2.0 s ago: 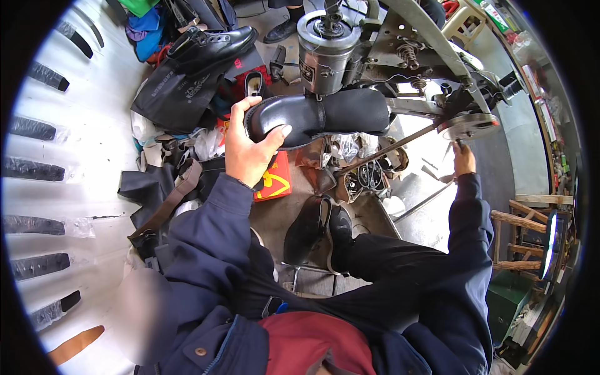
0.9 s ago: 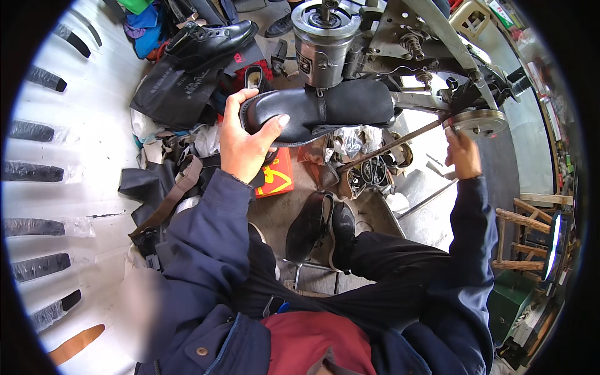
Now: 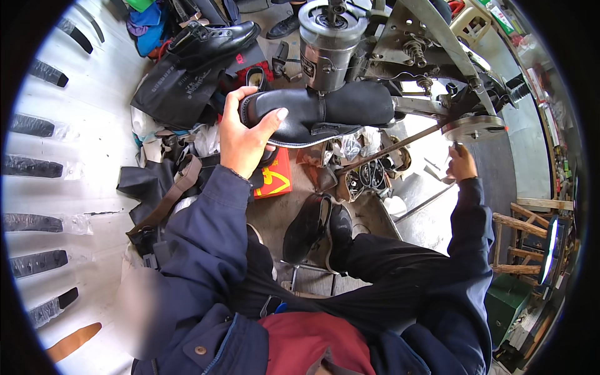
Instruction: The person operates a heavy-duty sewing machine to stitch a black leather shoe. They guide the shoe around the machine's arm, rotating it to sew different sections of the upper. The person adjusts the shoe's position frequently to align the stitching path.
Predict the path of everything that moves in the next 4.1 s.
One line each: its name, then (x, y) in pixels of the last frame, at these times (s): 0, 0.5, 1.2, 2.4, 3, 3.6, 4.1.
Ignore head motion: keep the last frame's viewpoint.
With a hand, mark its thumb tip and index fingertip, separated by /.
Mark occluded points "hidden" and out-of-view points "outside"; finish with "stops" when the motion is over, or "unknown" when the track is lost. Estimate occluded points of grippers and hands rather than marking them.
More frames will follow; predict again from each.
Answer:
left hand: (285, 112)/(259, 92) (284, 107)/(257, 90) (278, 119)/(256, 94) (274, 111)/(260, 95) (271, 105)/(259, 91) (273, 102)/(262, 88) (265, 119)/(255, 116)
right hand: (454, 145)/(454, 148) (455, 144)/(453, 146) (443, 141)/(443, 148) (451, 146)/(449, 147) (448, 144)/(446, 146) (458, 144)/(461, 144) (414, 125)/(413, 118)

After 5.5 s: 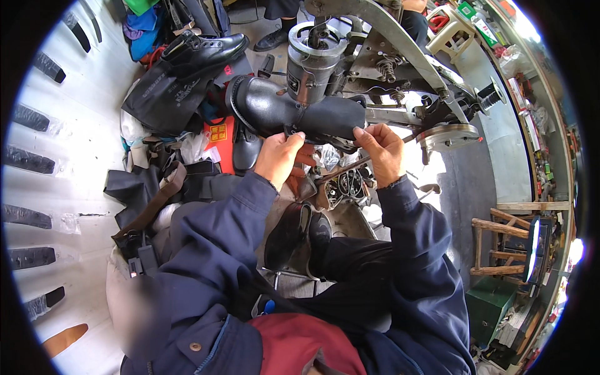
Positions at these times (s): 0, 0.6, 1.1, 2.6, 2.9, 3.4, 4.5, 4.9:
right hand: (359, 129)/(362, 136) (361, 129)/(361, 134) (366, 122)/(367, 121) (358, 130)/(363, 140) (358, 127)/(368, 133) (357, 132)/(357, 124) (314, 121)/(334, 103) (311, 125)/(334, 103)

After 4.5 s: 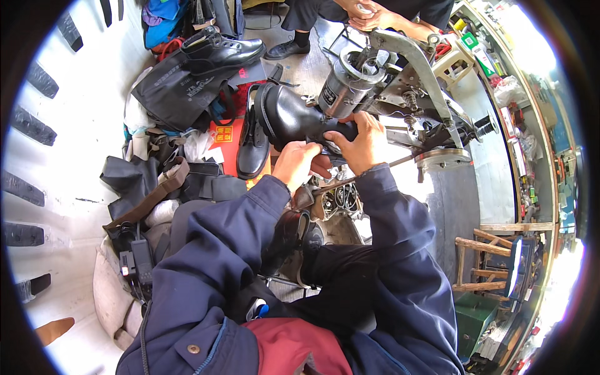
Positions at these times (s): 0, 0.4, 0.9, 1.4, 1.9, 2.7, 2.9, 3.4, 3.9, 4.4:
left hand: (318, 146)/(326, 158) (316, 145)/(323, 158) (309, 138)/(312, 163) (296, 130)/(270, 121) (306, 134)/(289, 127) (307, 138)/(307, 137) (306, 130)/(304, 133) (307, 152)/(286, 140) (300, 136)/(279, 131) (308, 131)/(270, 131)
right hand: (328, 134)/(348, 120) (324, 137)/(347, 119) (323, 136)/(344, 115) (321, 137)/(344, 112) (330, 133)/(344, 117) (325, 136)/(338, 116) (324, 137)/(338, 113) (343, 145)/(347, 128) (335, 137)/(340, 116) (326, 134)/(338, 117)

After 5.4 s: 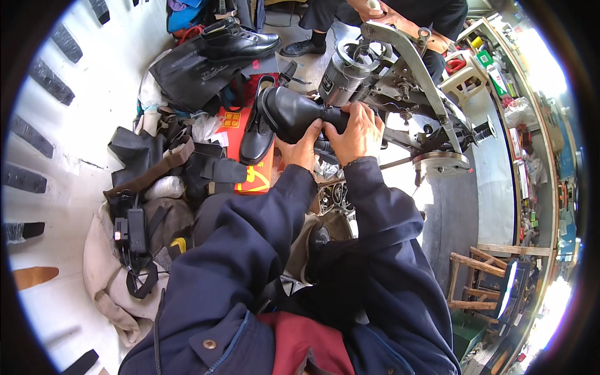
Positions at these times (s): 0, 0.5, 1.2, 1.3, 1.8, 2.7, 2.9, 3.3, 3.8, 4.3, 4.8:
right hand: (330, 126)/(346, 110) (334, 125)/(345, 110) (332, 125)/(345, 108) (332, 126)/(345, 108) (357, 120)/(362, 107) (358, 114)/(357, 109) (381, 130)/(378, 121) (439, 202)/(418, 157) (487, 331)/(556, 270) (477, 329)/(552, 267) (504, 279)/(540, 158)

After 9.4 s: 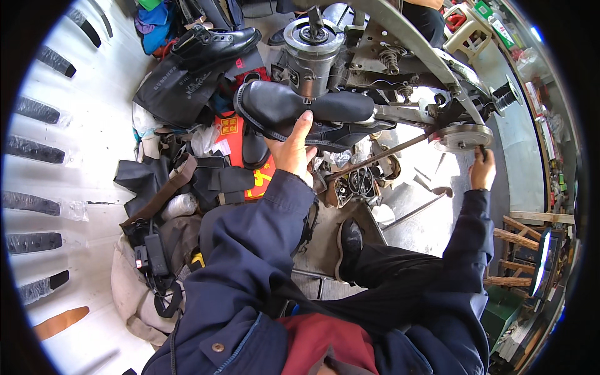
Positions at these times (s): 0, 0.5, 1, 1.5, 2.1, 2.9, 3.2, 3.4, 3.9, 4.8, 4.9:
left hand: (307, 115)/(289, 117) (305, 114)/(296, 116) (302, 122)/(290, 117) (305, 122)/(281, 115) (308, 121)/(278, 117) (308, 120)/(276, 112) (309, 119)/(278, 112) (308, 118)/(280, 112) stops
right hand: (476, 147)/(476, 151) (483, 139)/(481, 150) (463, 141)/(461, 144) (430, 149)/(429, 153) (444, 150)/(443, 155) (438, 153)/(440, 150) (430, 142)/(434, 142) (376, 127)/(382, 104) (344, 101)/(348, 95) (438, 143)/(437, 146) (447, 141)/(446, 144)

